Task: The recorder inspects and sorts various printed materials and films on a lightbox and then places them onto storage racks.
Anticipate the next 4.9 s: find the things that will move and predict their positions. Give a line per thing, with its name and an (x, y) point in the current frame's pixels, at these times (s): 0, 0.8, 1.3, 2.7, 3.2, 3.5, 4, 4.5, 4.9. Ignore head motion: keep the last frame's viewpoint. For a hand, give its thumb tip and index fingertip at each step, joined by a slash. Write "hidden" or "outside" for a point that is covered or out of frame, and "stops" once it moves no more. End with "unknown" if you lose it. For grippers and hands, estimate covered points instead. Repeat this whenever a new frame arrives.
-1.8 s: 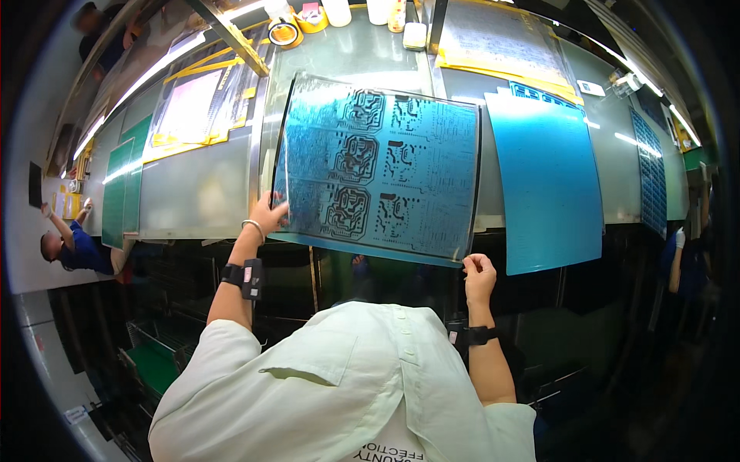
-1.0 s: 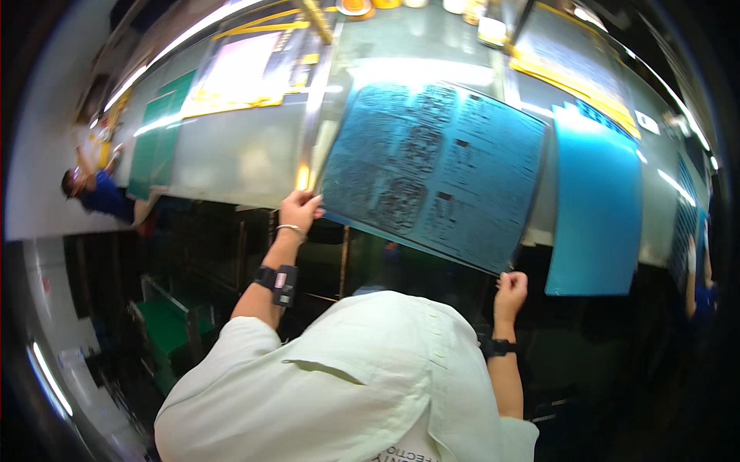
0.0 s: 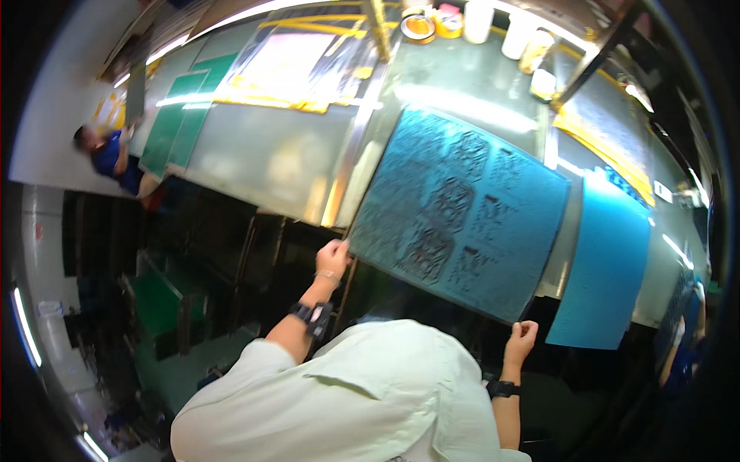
blue panel with black circuit film: (460, 210) (447, 217) (453, 218) hidden (668, 107) stops
plain blue panel: (601, 266) (601, 266) (601, 266) (601, 266) (601, 266) (585, 257) (554, 253) (565, 317) (519, 447)
left hand: (347, 242)/(347, 250) (401, 165)/(390, 138) (408, 134)/(394, 112) (497, 255)/(500, 250) (475, 269)/(477, 265) (479, 290)/(471, 292) (497, 221)/(471, 233) (544, 236)/(531, 242) (465, 379)/(472, 375)
right hand: (516, 325)/(522, 324) (546, 196)/(557, 182) (525, 256)/(546, 237) (705, 171)/(705, 155) (665, 210)/(662, 207) (606, 327)/(608, 331) (552, 359)/(549, 365) (525, 395)/(518, 388) outside

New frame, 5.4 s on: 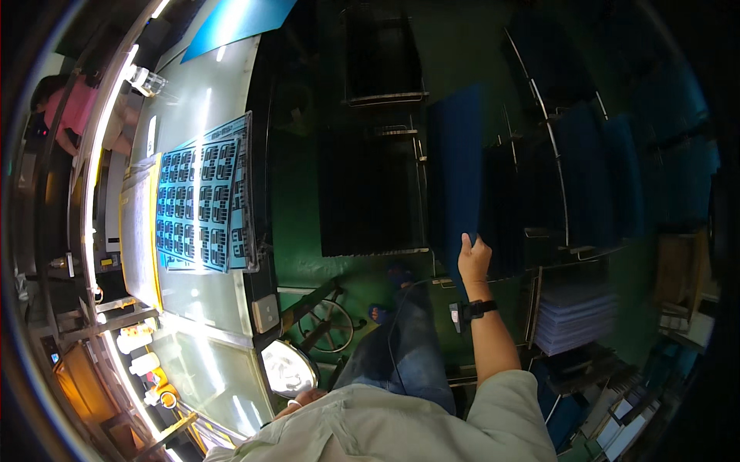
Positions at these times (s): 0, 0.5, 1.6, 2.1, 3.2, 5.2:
plain blue panel: (457, 173) (442, 182) (422, 159) hidden hidden hidden
left hand: (322, 391)/(327, 391) (337, 397)/(338, 397) (341, 384)/(346, 382) (346, 383)/(352, 383) (453, 422)/(454, 417) outside/(333, 457)
right hand: (464, 234)/(467, 236) (445, 231)/(450, 235) (425, 207)/(429, 210) (412, 264)/(416, 263) (183, 457)/(187, 457) (226, 433)/(226, 431)

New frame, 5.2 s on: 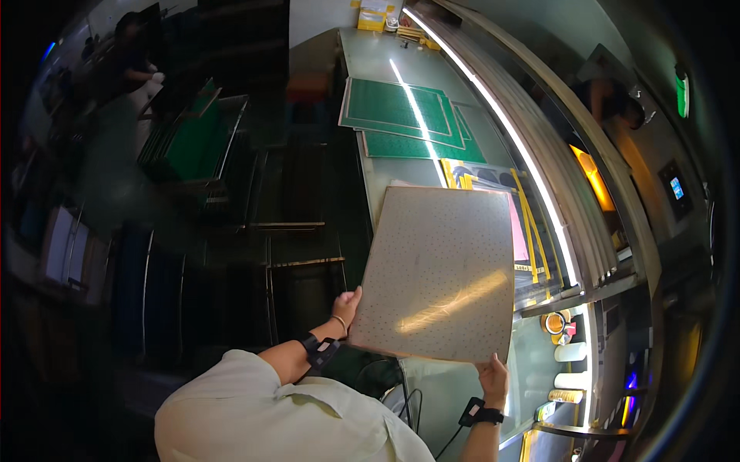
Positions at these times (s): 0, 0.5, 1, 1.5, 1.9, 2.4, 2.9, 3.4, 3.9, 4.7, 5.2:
white copper-edged panel: (439, 275) (414, 288) (421, 296) (422, 309) (364, 307) (314, 273) (381, 288) (410, 344) (338, 295) (351, 314) (343, 307)
clear film with fine dots: (439, 275) (414, 295) (421, 307) (459, 338) (539, 339) (460, 395) (467, 405) outside stops
clear film with black markings: hidden hidden hidden hidden hidden hidden hidden hidden (373, 259) (358, 301) (380, 298)
left hand: (360, 292)/(363, 296) (364, 307)/(376, 310) (368, 301)/(385, 306) (358, 308)/(377, 314) (292, 325)/(300, 315) (234, 292)/(241, 280) (291, 290)/(300, 281) (313, 328)/(329, 320) (272, 266)/(311, 259) (290, 288)/(313, 295) (282, 298)/(294, 298)
right hand: (487, 360)/(489, 350) (422, 378)/(436, 370) (358, 376)/(362, 373) (440, 344)/(435, 344) (606, 379)/(605, 375) (502, 458)/(499, 456) outside (471, 429)/(471, 417) (307, 396)/(296, 376) (281, 383)/(285, 381) (447, 330)/(443, 335)

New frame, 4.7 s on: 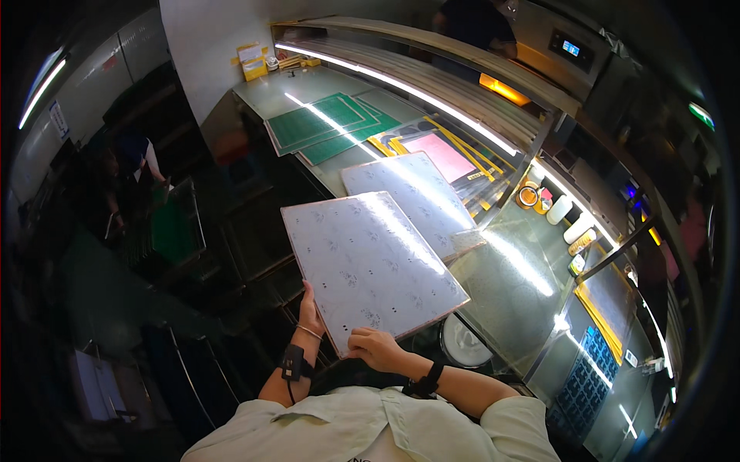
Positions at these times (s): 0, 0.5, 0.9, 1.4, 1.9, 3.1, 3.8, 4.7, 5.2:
white copper-edged panel: (368, 266) (359, 268) (318, 300) (198, 397) outside outside outside hidden hidden
clear film with black markings: (368, 266) (375, 240) (524, 179) (500, 293) stops
left hand: (311, 281)/(331, 278) (311, 290)/(319, 288) (251, 336)/(254, 326) (181, 433)/(173, 424) outside outside outside outside (311, 335)/(310, 334)
right hand: (352, 353)/(354, 349) (433, 213)/(433, 219) (609, 213)/(612, 211) (534, 316)/(538, 317) (410, 333)/(412, 328) (299, 366)/(305, 359) (283, 364)/(288, 357) (446, 312)/(448, 308) (496, 337)/(506, 318)

